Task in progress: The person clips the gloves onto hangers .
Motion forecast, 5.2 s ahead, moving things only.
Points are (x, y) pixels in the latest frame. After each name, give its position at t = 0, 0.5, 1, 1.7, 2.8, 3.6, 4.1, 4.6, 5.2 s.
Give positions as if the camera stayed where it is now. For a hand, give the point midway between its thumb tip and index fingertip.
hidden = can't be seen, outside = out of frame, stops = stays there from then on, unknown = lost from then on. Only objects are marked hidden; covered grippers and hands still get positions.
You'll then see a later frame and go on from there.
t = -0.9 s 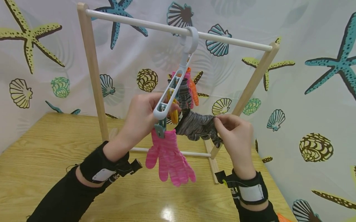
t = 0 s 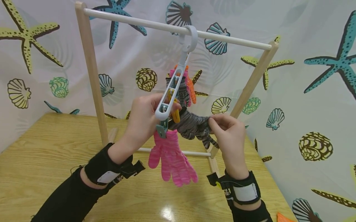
gray striped glove: (193, 125) (189, 132) (186, 136) (182, 135) (191, 135) (195, 135) (191, 135) stops
left hand: (179, 108) (179, 108) (176, 107) (170, 109) (166, 101) (173, 95) (174, 95) (178, 97) (179, 98)
right hand: (208, 118) (204, 128) (199, 138) (196, 142) (200, 145) (199, 147) (197, 148) (194, 149) (192, 151)

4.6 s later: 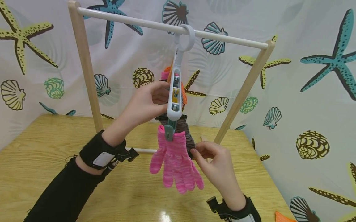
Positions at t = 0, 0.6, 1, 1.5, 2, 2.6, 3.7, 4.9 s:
gray striped glove: (187, 136) (186, 136) (188, 136) (188, 136) (186, 138) (176, 140) stops
right hand: (192, 149) (190, 152) (190, 152) (191, 153) (192, 154) (201, 161) (223, 175) (242, 187)

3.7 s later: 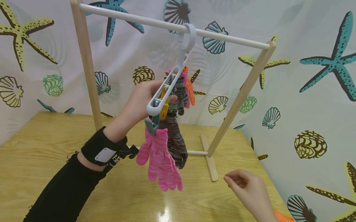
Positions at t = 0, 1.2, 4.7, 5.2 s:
right hand: (223, 174) (242, 186) unknown

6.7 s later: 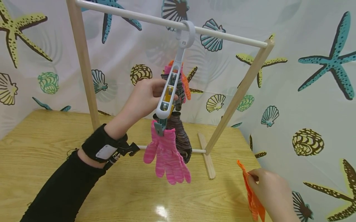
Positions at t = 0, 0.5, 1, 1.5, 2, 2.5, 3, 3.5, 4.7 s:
orange glove: (253, 196) (234, 178) (220, 166) (213, 159) (205, 152) (201, 147) (196, 142) (194, 137) (191, 128)
right hand: (245, 175) (231, 163) (221, 151) (215, 145) (207, 138) (204, 134) (197, 128) (192, 123) (187, 114)

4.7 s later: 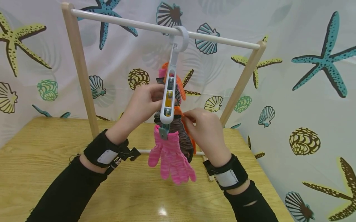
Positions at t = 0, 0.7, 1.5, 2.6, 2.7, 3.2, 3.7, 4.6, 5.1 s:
orange glove: (188, 130) (185, 128) (184, 126) (183, 124) (182, 124) (184, 123) (182, 112) (186, 120) (187, 120)
left hand: (172, 97) (174, 97) (172, 95) (174, 98) (174, 98) (174, 97) (171, 101) (163, 111) (153, 119)
right hand: (184, 116) (183, 115) (182, 114) (181, 109) (182, 110) (182, 111) (184, 112) (190, 120) (194, 124)

